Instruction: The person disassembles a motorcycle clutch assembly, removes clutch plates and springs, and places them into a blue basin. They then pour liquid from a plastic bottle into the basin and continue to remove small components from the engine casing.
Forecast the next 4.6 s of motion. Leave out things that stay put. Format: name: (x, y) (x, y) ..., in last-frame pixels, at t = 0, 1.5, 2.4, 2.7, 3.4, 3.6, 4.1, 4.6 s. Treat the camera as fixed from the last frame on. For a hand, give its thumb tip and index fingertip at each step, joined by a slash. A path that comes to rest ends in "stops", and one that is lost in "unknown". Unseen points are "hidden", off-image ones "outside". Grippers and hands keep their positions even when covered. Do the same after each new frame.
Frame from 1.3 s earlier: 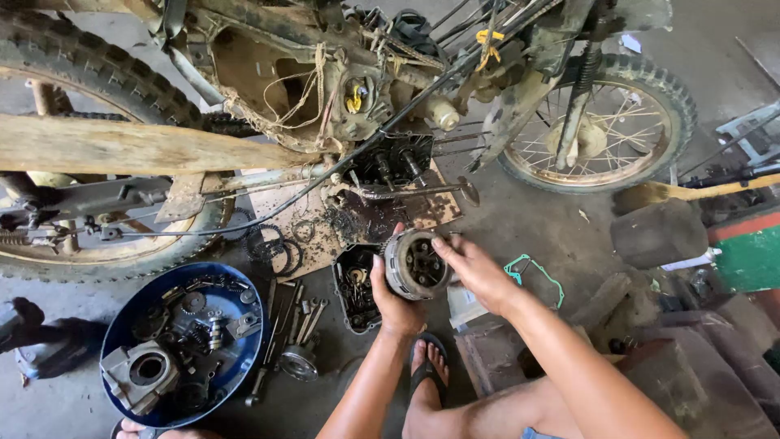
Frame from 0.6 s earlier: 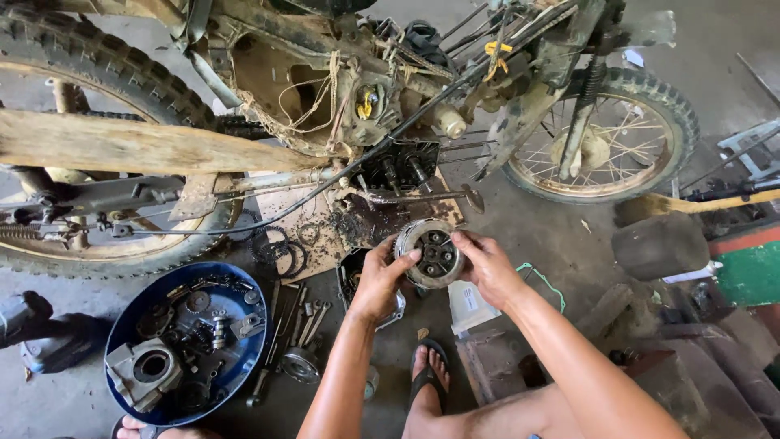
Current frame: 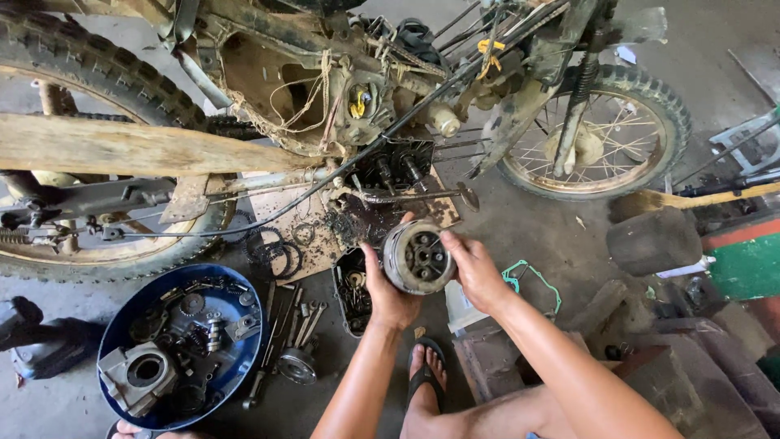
left hand: (361, 243)/(408, 219) (386, 263)/(394, 224) (385, 262)/(395, 225) (385, 267)/(389, 228) (366, 241)/(393, 217) (394, 236)/(402, 230) (399, 245)/(404, 231) (404, 249)/(408, 235)
right hand: (449, 235)/(428, 242) (414, 276)/(425, 225) (414, 280)/(423, 225) (414, 276)/(418, 227) (433, 241)/(419, 245) (445, 233)/(431, 233) stops

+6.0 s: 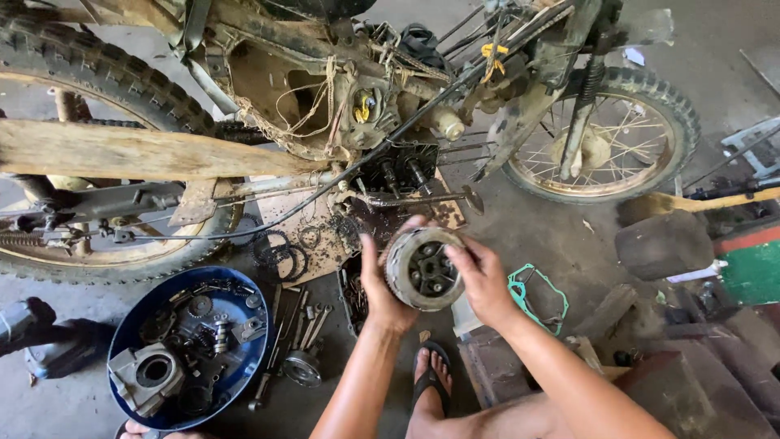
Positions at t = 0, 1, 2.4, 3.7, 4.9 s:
round metal clutch assembly: (425, 268) (410, 267) (417, 257) stops
left hand: (360, 236)/(418, 222) (378, 250)/(404, 219) (373, 239)/(407, 222) (398, 251)/(409, 236) (396, 247)/(407, 237)
right hand: (449, 249)/(438, 237) (419, 276)/(424, 249) (454, 245)/(438, 250) (448, 250)/(442, 239) (449, 250)/(438, 244)

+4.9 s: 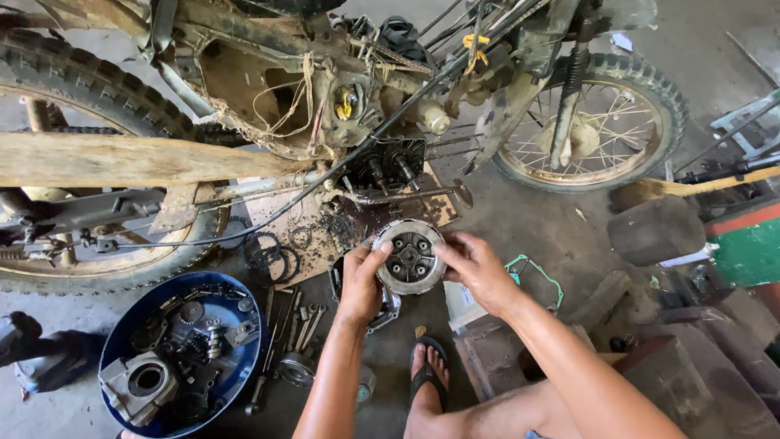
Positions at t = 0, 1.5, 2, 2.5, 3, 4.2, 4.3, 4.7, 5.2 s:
round metal clutch assembly: (409, 256) (416, 271) (418, 270) (418, 268) (418, 265) (427, 251) (427, 251) (421, 254) (418, 253)
left hand: (386, 246)/(397, 235) (391, 276)/(401, 226) (398, 272)/(402, 224) (401, 276)/(399, 221) (427, 286)/(396, 220) (403, 245)/(405, 228) (405, 247)/(411, 232) (399, 242)/(405, 232) (393, 238)/(405, 234)
right hand: (439, 247)/(429, 241) (429, 265)/(431, 254) (433, 263)/(435, 254) (433, 263)/(434, 252) (435, 264)/(433, 255) (450, 236)/(441, 234) (450, 237)/(443, 231) (441, 248)/(437, 229) (439, 248)/(433, 240)

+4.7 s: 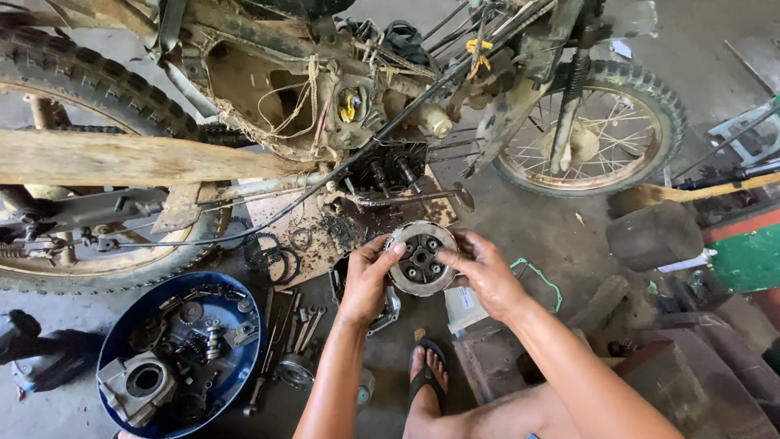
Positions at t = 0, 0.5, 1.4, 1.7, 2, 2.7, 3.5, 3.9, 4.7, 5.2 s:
round metal clutch assembly: (422, 259) (419, 258) (410, 267) (420, 284) (408, 271) (386, 276) (407, 283) (428, 315) (410, 310) (411, 309)
white plastic packet: (464, 307) (464, 307) (464, 307) (464, 307) (464, 307) (464, 307) (411, 324) stops
left hand: (400, 246)/(405, 236) (393, 242)/(406, 239) (392, 248)/(402, 248) (407, 265)/(410, 264) (387, 253)/(396, 255) (368, 260)/(374, 259) (399, 268)/(396, 267) (433, 300)/(417, 306) (399, 303)/(399, 304) (400, 306)/(399, 304)
right hand: (442, 253)/(437, 234) (440, 253)/(433, 245) (458, 265)/(461, 266) (484, 299)/(487, 292) (446, 282)/(439, 286) (378, 301)/(377, 300) (417, 295)/(421, 288) (448, 285)/(451, 282) (412, 320)/(418, 319) (412, 317)/(416, 313)

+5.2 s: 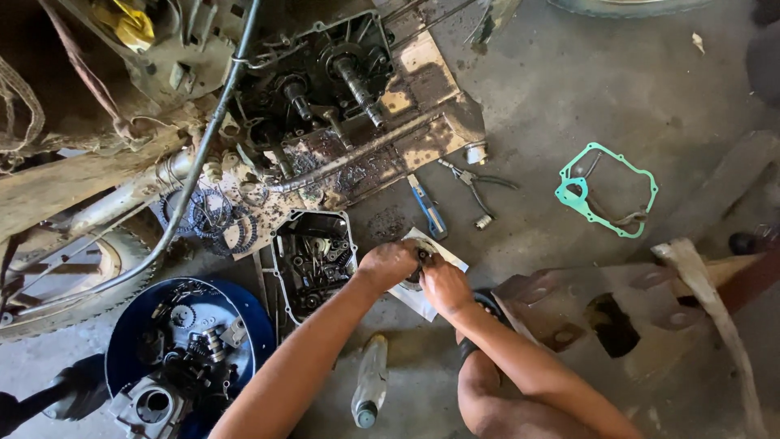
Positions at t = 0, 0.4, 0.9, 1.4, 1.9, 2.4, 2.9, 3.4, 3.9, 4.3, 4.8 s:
small dark clutch spring: hidden hidden hidden hidden hidden hidden hidden hidden hidden (316, 253) (385, 265)
left hand: (404, 264)/(404, 261) (403, 264)/(404, 258) (405, 264)/(404, 260) (404, 263)/(406, 259) (402, 263)/(404, 260) (401, 262)/(403, 258) (405, 262)/(407, 256) (404, 262)/(405, 254) (337, 257)/(334, 249) (332, 255)/(322, 237) (380, 277)/(375, 258)
right hand: (422, 276)/(428, 268) (422, 273)/(428, 264) (423, 273)/(424, 260) (422, 273)/(424, 261) (422, 270)/(426, 259) (422, 273)/(424, 258) (423, 272)/(424, 259) (424, 263)/(428, 259) (387, 336)/(371, 324) (378, 311)/(371, 300) (400, 269)/(397, 262)

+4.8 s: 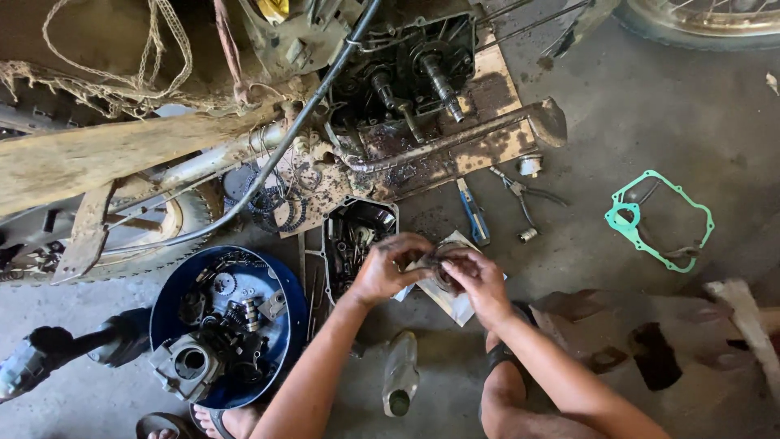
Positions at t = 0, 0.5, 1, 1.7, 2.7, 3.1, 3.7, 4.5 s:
small dark clutch spring: (433, 261) (464, 272) hidden hidden hidden hidden hidden hidden
small dark clutch spring: hidden hidden (366, 242) (459, 246) (460, 258) hidden hidden hidden
small dark metal plate: hidden hidden hidden hidden hidden (349, 216) (358, 239) hidden
left hand: (429, 271)/(425, 252) (371, 247)/(375, 239) (373, 241)/(370, 235) (411, 251)/(412, 235) (359, 222)/(352, 227) (351, 212)/(345, 211) (345, 232)/(334, 231) (385, 217)/(366, 219)
right hand: (447, 266)/(444, 260) (465, 279)/(466, 265) (463, 281)/(462, 266) (457, 252)/(461, 236) (459, 261)/(462, 254) (456, 263)/(457, 255) (457, 264)/(457, 257) (462, 259)/(461, 252)

